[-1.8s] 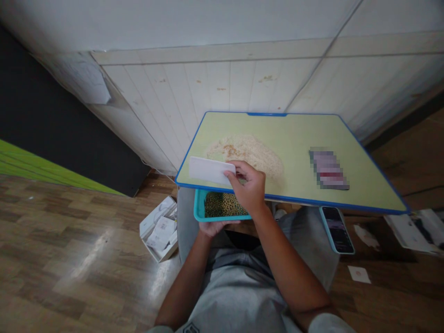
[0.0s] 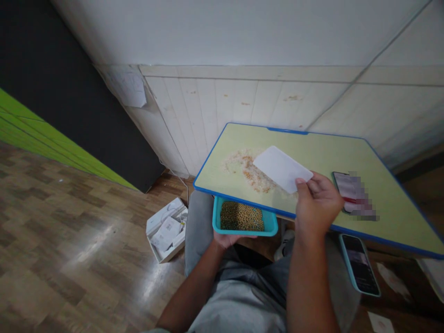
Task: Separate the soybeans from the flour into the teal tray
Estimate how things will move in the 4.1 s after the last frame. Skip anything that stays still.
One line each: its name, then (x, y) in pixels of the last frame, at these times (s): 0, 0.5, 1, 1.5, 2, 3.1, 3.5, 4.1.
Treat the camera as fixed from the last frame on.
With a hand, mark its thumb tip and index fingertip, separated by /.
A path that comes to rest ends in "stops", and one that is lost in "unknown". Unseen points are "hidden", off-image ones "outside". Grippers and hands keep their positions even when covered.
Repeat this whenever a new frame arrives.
white rectangular scraper card: (282, 169) (281, 172) (273, 179) (270, 181) (268, 183) (264, 192) (268, 186) (267, 182)
right hand: (295, 178)/(301, 174) (297, 180)/(297, 174) (290, 183)/(286, 180) (286, 184)/(284, 181) (285, 186)/(283, 182) (281, 192)/(278, 187) (284, 189)/(282, 185) (284, 186)/(280, 182)

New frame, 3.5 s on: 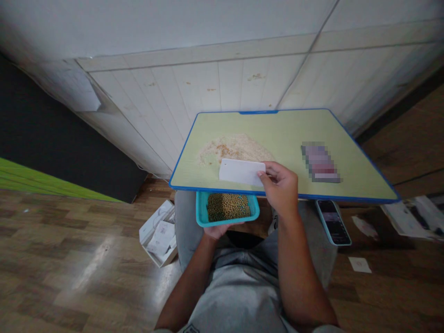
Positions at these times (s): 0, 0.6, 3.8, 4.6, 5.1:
white rectangular scraper card: (242, 172) (242, 168) (236, 176) (231, 172) (226, 175)
right hand: (257, 172)/(255, 168) (258, 169)/(254, 165) (252, 174)/(249, 171) (245, 173)/(242, 169) (242, 174)/(238, 171)

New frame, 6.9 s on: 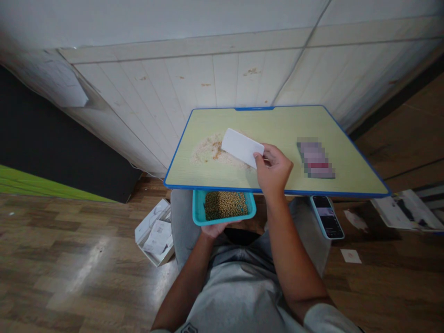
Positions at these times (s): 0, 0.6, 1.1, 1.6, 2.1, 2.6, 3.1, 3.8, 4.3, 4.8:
white rectangular scraper card: (243, 148) (246, 148) (246, 149) (244, 154) (241, 161) (226, 175) (241, 162) (251, 161) (249, 164) (252, 166)
right hand: (256, 155)/(254, 148) (257, 155)/(254, 149) (258, 156)/(256, 150) (258, 159)/(257, 154) (255, 164)/(254, 159) (241, 174)/(237, 171) (257, 166)/(255, 161) (265, 166)/(263, 161) (264, 167)/(264, 162) (266, 168)/(266, 164)

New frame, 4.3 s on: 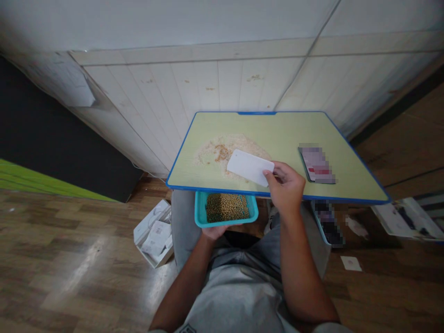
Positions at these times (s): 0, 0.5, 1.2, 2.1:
white rectangular scraper card: (250, 167) (253, 169) (243, 176) (248, 159)
right hand: (265, 171)/(265, 166) (267, 172)/(267, 168) (258, 176)/(257, 172) (262, 165)/(262, 159)

